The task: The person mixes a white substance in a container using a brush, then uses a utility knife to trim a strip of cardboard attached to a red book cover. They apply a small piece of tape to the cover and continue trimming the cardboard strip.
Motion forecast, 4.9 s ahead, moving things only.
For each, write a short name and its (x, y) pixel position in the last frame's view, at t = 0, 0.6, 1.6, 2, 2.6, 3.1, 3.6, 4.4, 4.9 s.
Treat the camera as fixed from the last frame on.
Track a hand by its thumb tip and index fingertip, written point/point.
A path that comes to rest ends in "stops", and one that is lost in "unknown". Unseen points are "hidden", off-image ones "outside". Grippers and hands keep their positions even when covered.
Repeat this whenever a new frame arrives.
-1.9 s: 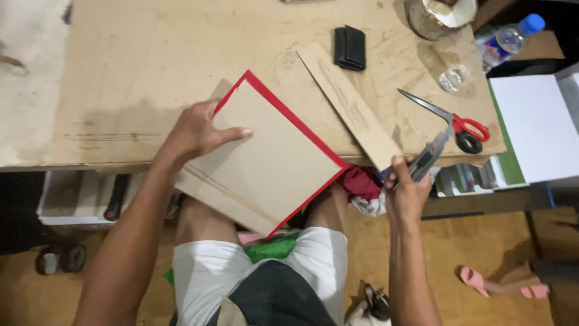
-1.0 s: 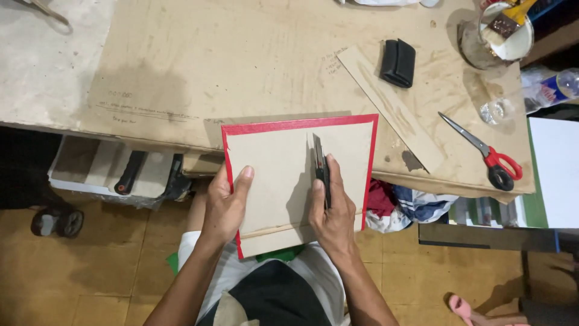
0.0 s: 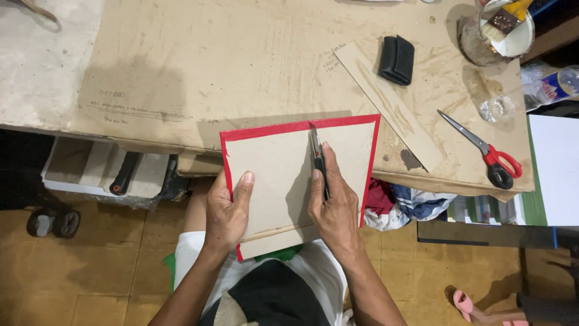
red book cover with cardboard lining: (297, 186) (300, 183) (300, 183) (310, 184) (308, 184) (303, 184) (262, 126) (258, 128) (257, 128)
black utility knife: (318, 161) (319, 160) (320, 170) (263, 180) (256, 176) (268, 190) (317, 209) (250, 209) (250, 210)
left hand: (250, 171)/(255, 171) (255, 167)/(258, 168) (253, 171)/(257, 171) (250, 180)/(256, 163) (250, 186)/(257, 162) (241, 189)/(250, 171) (246, 196)/(250, 181) (214, 184)/(217, 172) (215, 186)/(217, 173)
right hand: (316, 172)/(323, 142) (315, 171)/(325, 143) (317, 188)/(322, 156) (266, 199)/(272, 168) (259, 198)/(264, 161) (273, 220)/(280, 184) (315, 223)/(319, 187) (235, 218)/(227, 209) (236, 217)/(225, 208)

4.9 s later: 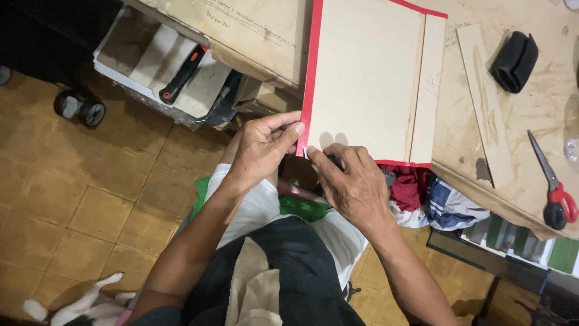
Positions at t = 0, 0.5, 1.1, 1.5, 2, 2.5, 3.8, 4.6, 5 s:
red book cover with cardboard lining: (373, 80) (372, 80) (371, 81) (370, 80) (370, 83) (369, 81) (363, 81) (359, 88) (365, 86)
black utility knife: (337, 162) (337, 162) (338, 163) (336, 160) (341, 147) (338, 145) (451, 116) (459, 243) (440, 250)
small red tape strip: hidden hidden hidden hidden (305, 144) (302, 132) (432, 77) (511, 241) (476, 238)
left hand: (303, 126)/(306, 114) (302, 126)/(306, 116) (302, 127)/(306, 116) (301, 126)/(305, 116) (302, 127)/(306, 116) (297, 127)/(300, 117) (312, 140)/(306, 133) (442, 214)/(505, 213) (389, 182)/(408, 167)
right hand: (318, 165)/(311, 152) (320, 165)/(310, 150) (321, 165)/(312, 153) (320, 165)/(308, 150) (319, 157)/(309, 145) (312, 145)/(311, 109) (443, 90)/(441, 99) (504, 247)/(507, 246) (478, 246)/(476, 245)

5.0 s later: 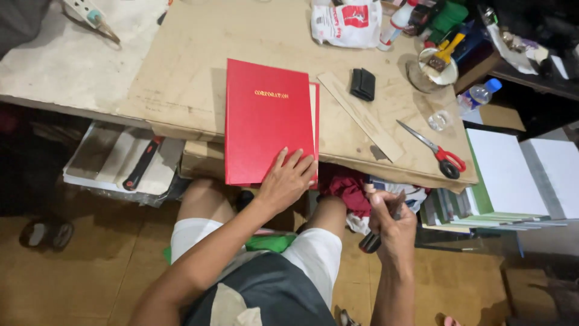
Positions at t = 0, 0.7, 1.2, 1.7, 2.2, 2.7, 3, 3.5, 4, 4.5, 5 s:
black utility knife: (382, 226) (342, 197) (313, 189) (343, 127) (367, 107) stops
small red tape strip: (369, 187) (324, 153) (287, 132) (263, 127) (263, 125) (253, 105) (250, 99) stops
left hand: (311, 181)/(317, 164) (267, 188)/(265, 143) (282, 136)/(284, 125) (257, 125)/(261, 124) (262, 126)/(263, 124) (245, 107)/(245, 109) (241, 100)/(239, 101) (241, 98)/(240, 98) (235, 97)/(244, 95) (234, 109)/(242, 94) (234, 107)/(242, 93)
right hand: (375, 193)/(375, 194) (333, 159)/(329, 158) (294, 149)/(292, 148) (312, 110)/(317, 108) (264, 134)/(264, 121) (261, 107)/(261, 106) (257, 102)/(257, 100) (259, 100)/(259, 99) stops

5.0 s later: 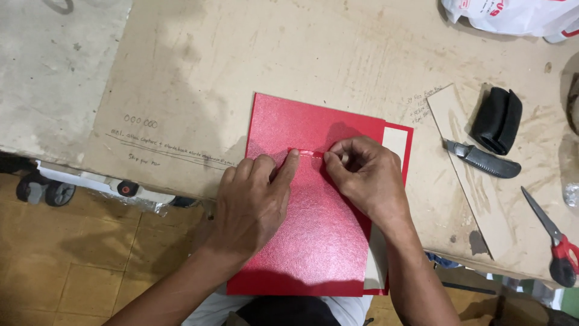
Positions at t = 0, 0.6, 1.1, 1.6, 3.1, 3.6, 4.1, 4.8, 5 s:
small red tape strip: (311, 154) (309, 152) (309, 151) (308, 151) (320, 154) stops
left hand: (280, 175)/(298, 154) (279, 172)/(297, 155) (284, 178)/(297, 151) (282, 175)/(294, 152) (287, 180)/(294, 153) (284, 182)/(295, 155) (285, 179)/(297, 154) (284, 189)/(297, 154) (278, 182)/(296, 153)
right hand: (327, 157)/(330, 157) (325, 159)/(330, 158) (329, 157)/(329, 161) (330, 158)/(329, 161) (350, 158)/(350, 150) (358, 172)/(347, 159) stops

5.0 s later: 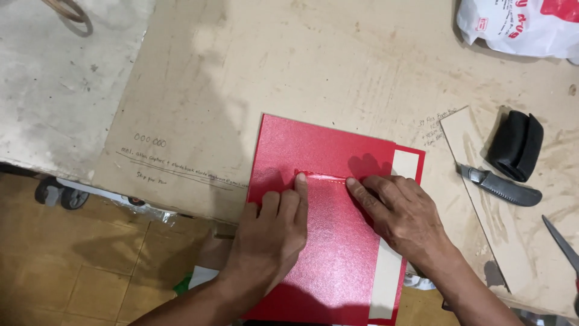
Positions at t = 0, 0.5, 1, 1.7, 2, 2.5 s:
small red tape strip: (325, 177) (329, 176) (329, 178) (325, 177) (354, 132) (411, 40)
left hand: (281, 204)/(301, 176) (286, 210)/(302, 174) (282, 210)/(303, 176) (280, 214)/(301, 176) (296, 145)/(310, 117) (290, 265)/(285, 229)
right hand: (366, 194)/(350, 181) (367, 197)/(351, 181) (368, 197)/(354, 182) (367, 197)/(353, 179) (387, 123)/(392, 127) (426, 257)/(420, 220)

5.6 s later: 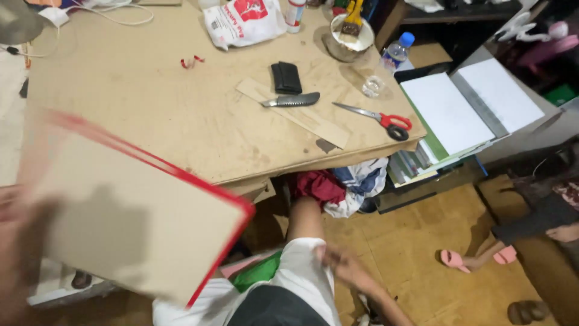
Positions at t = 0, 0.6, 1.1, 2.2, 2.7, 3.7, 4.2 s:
red book cover with cardboard lining: (136, 208) (154, 183) (145, 188) (140, 177) stops
long cardboard strip: (294, 113) (294, 113) (282, 122) (211, 190) stops
left hand: (53, 196)/(51, 196) (126, 135)/(100, 144) (207, 246)/(202, 188) (187, 171)/(171, 144) (190, 170)/(178, 142) stops
right hand: (317, 256)/(309, 256) (313, 149)/(315, 129) (303, 155)/(311, 122) (227, 218)/(231, 192) (232, 217)/(237, 191) stops

